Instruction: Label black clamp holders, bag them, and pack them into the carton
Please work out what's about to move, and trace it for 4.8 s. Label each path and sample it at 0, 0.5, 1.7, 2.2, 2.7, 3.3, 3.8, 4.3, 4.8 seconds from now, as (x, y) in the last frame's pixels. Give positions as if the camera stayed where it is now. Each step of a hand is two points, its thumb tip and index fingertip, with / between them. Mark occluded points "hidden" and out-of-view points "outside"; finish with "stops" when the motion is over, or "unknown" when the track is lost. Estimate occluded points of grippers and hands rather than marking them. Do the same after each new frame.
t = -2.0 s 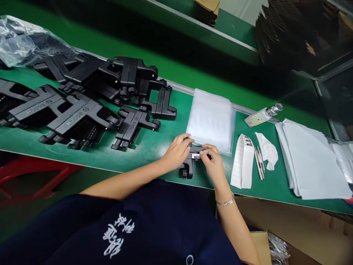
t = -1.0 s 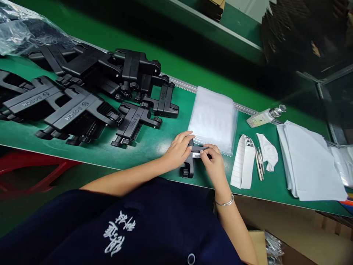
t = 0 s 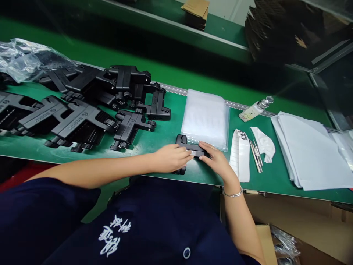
black clamp holder: (192, 150) (196, 151) (247, 163) (253, 173) (253, 181) (231, 168) (210, 175) (217, 191) (205, 152)
clear plastic bag: (206, 119) (206, 119) (192, 150) hidden hidden (201, 134) (190, 148) (194, 151) (189, 144)
small printed label sticker: (194, 153) hidden (248, 168) (254, 180) hidden hidden (220, 176) hidden hidden
left hand: (186, 164)/(192, 158) (193, 162)/(200, 158) (197, 179)/(206, 171) unknown
right hand: (199, 156)/(197, 143) (199, 157)/(196, 145) (255, 183)/(257, 173) (262, 194)/(268, 191) (271, 195)/(265, 179) (251, 176)/(238, 165) (227, 188)/(221, 178) (232, 202)/(231, 189) (214, 173)/(212, 163)

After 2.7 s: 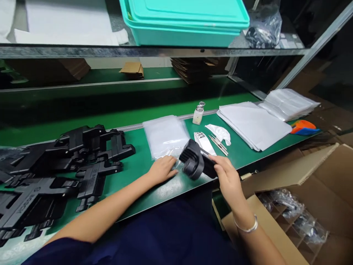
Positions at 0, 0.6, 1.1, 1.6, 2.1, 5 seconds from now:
black clamp holder: (201, 161) (186, 161) (181, 177) (186, 186) (170, 161) hidden
clear plastic bag: hidden (168, 149) (155, 165) (154, 165) (158, 162) hidden
right hand: (215, 164)/(207, 156) (198, 159)/(191, 156) (196, 180)/(189, 175) (199, 187)/(192, 178) (183, 174)/(178, 167) unknown

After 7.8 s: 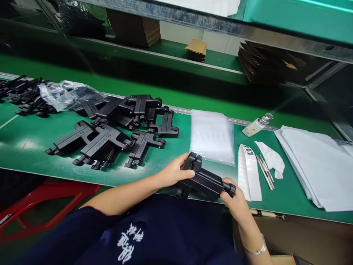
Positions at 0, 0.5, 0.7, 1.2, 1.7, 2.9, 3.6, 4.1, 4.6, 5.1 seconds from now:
black clamp holder: (203, 181) (207, 181) (206, 182) (206, 176) (206, 183) (193, 149) (207, 154) (216, 168) (219, 184) (219, 180)
left hand: (199, 175)/(197, 163) (195, 173)/(194, 162) (194, 177)/(192, 163) (190, 180)/(188, 157) (189, 192)/(193, 166) (178, 135)/(185, 142) (189, 133)/(196, 139) (207, 150)/(208, 144) (219, 157)/(220, 158) (199, 188)/(206, 159)
right hand: (222, 192)/(218, 187) (227, 200)/(225, 185) (230, 203)/(224, 188) (231, 194)/(226, 186) (234, 186)/(229, 200) (205, 189)/(202, 173) (185, 190)/(188, 168) (233, 171)/(228, 160) (209, 179)/(205, 166) (236, 196)/(236, 171)

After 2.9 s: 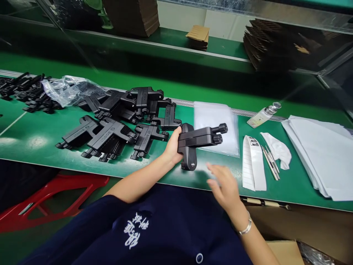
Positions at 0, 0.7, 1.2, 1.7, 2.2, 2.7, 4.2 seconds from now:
black clamp holder: (196, 139) (210, 143) (218, 157) (222, 172) (222, 168) (214, 166) (201, 146)
white label backing strip: (253, 163) (253, 163) (253, 163) (253, 163) (253, 163) (253, 163) (252, 171)
left hand: (181, 125)/(188, 132) (192, 123)/(199, 129) (211, 139)/(212, 134) (223, 146)/(224, 147) (204, 176)/(210, 148) (201, 150)/(204, 166) (229, 149)/(230, 143)
right hand: (209, 177)/(206, 162) (190, 178)/(191, 158) (237, 159)/(232, 149) (213, 168)/(209, 156) (240, 184)/(240, 160) (233, 170)/(231, 163) (262, 157)/(255, 157)

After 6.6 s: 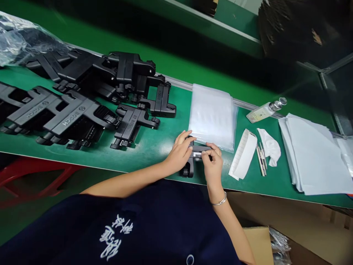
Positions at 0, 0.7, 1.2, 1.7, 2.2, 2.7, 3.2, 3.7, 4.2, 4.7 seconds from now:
black clamp holder: (195, 153) (194, 153) (195, 153) (198, 152) (201, 152) (203, 160) (249, 166) (233, 171) (232, 173) (271, 181)
clear plastic bag: (213, 117) (213, 117) (213, 117) (213, 117) (213, 117) (214, 121) (210, 119) (213, 133) (213, 133) (209, 144)
small printed label sticker: (197, 155) (198, 155) (197, 155) (199, 155) (202, 158) (206, 160) (248, 172) (233, 176) (231, 179) (272, 186)
left hand: (189, 147)/(196, 140) (190, 147)/(196, 141) (190, 147)/(197, 141) (190, 162)/(194, 156) (197, 168)/(201, 158) (197, 131)/(203, 125) (192, 124)/(189, 127) (222, 155)/(227, 143) (222, 145)/(227, 139) (207, 170)/(215, 162)
right hand: (204, 152)/(203, 158) (204, 152)/(202, 157) (203, 152)/(203, 158) (209, 154)/(207, 148) (206, 157)/(206, 147) (212, 165)/(208, 156) (251, 180)/(252, 172) (240, 185)/(253, 178) (240, 190)/(238, 185) (269, 198)/(298, 195)

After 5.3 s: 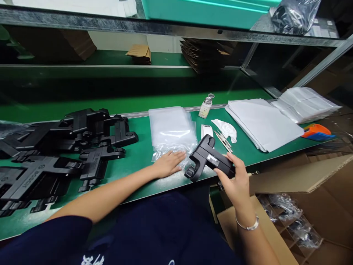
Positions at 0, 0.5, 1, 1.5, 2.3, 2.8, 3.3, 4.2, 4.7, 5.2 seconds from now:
black clamp holder: (210, 157) (205, 160) (201, 163) (195, 167) (196, 184) (191, 175) (181, 157) (160, 177) (162, 162) (171, 162)
clear plastic bag: (175, 146) (176, 142) (178, 145) (177, 149) (160, 158) (155, 158) (157, 159) (173, 185) (165, 157) (174, 156)
small printed label sticker: (212, 160) (208, 166) hidden hidden (204, 180) (196, 172) hidden hidden hidden hidden
left hand: (182, 170)/(187, 159) (170, 156)/(170, 157) (173, 163)/(171, 167) (175, 165)/(178, 164) (172, 166)/(176, 159) (172, 175)/(183, 166) (181, 170)/(190, 164) (159, 182)/(172, 170) (156, 167)/(161, 149) (169, 172)/(161, 138)
right hand: (218, 169)/(227, 155) (216, 171)/(214, 166) (211, 166)/(213, 153) (204, 167)/(203, 158) (205, 184)/(207, 174) (198, 177)/(201, 169) (189, 168)/(189, 160) (170, 179)/(160, 177) (184, 168)/(185, 148) (176, 153)/(179, 148)

